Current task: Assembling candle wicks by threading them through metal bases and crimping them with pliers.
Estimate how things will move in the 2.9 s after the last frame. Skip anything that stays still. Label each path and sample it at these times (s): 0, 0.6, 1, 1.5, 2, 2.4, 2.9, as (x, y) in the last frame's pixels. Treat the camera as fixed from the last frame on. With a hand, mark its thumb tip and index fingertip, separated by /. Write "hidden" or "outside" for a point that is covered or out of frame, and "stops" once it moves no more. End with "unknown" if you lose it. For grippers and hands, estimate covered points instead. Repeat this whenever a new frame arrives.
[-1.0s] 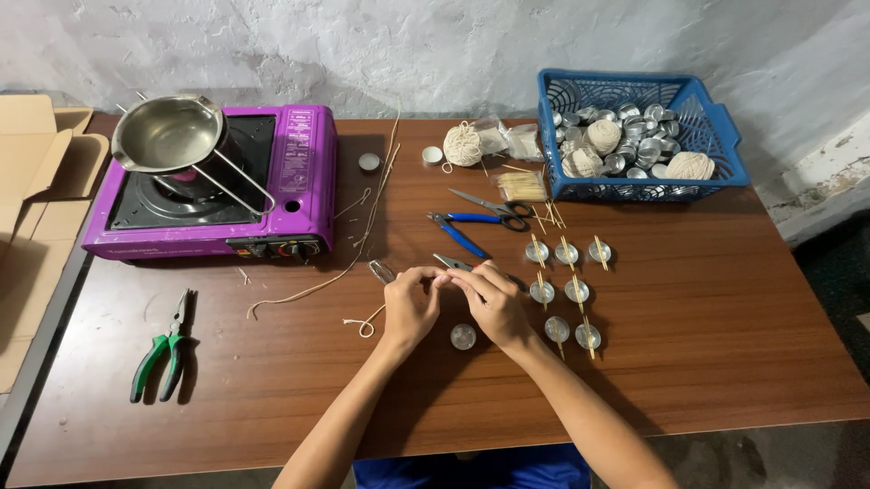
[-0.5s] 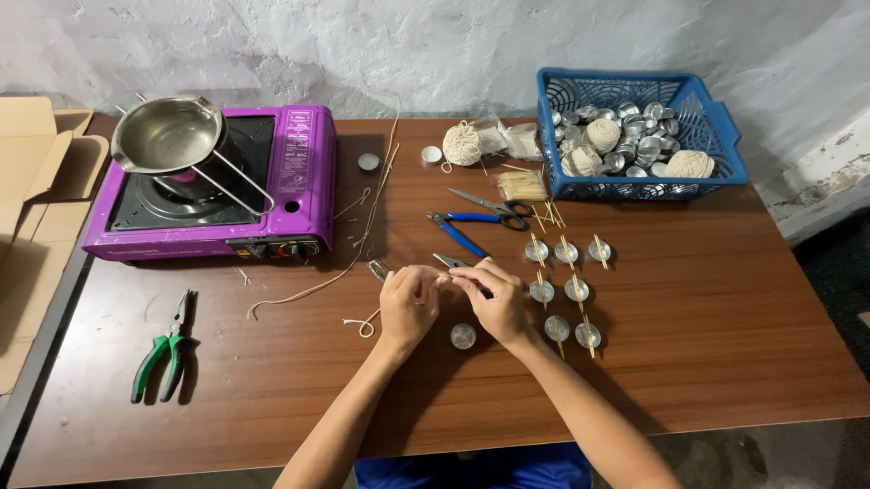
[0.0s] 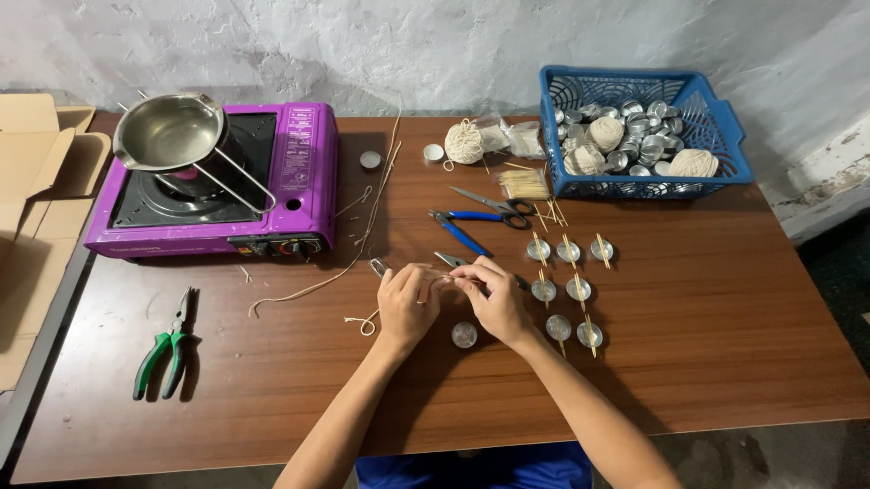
left hand: (448, 275)/(441, 277) (450, 277)/(446, 251) (462, 281)/(450, 251) (462, 280)/(459, 270) (456, 275)/(454, 272) stops

